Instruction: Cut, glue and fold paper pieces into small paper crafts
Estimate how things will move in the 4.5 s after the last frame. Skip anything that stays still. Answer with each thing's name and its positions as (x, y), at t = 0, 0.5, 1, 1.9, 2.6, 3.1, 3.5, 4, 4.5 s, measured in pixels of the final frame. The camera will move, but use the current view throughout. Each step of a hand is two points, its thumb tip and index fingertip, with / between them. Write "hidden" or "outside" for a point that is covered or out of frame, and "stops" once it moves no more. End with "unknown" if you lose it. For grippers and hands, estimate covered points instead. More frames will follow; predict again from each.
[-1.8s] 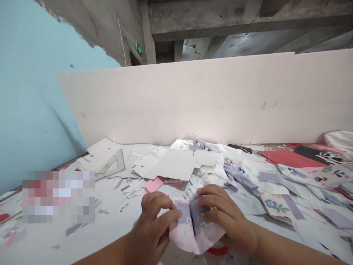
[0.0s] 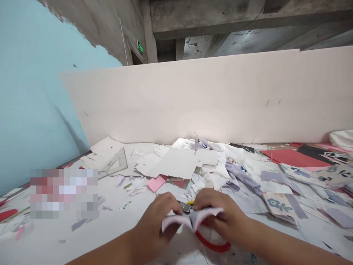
purple floral paper piece: (192, 219) (189, 204) (188, 201) (190, 198) (188, 199) (189, 193) (188, 196) (186, 192) (186, 197)
left hand: (184, 221)/(182, 218) (193, 218)/(186, 232) (185, 218)/(182, 224) (178, 206)/(173, 218) (185, 207)/(183, 209) (184, 200)/(180, 198) (190, 214)/(186, 193) (185, 203)/(177, 188) (177, 193)/(176, 188)
right hand: (197, 214)/(196, 214) (190, 211)/(187, 222) (192, 206)/(201, 231) (201, 201)/(218, 222) (192, 215)/(188, 214) (192, 205)/(198, 211) (188, 212)/(195, 214) (188, 204)/(193, 213) (194, 194)/(192, 206)

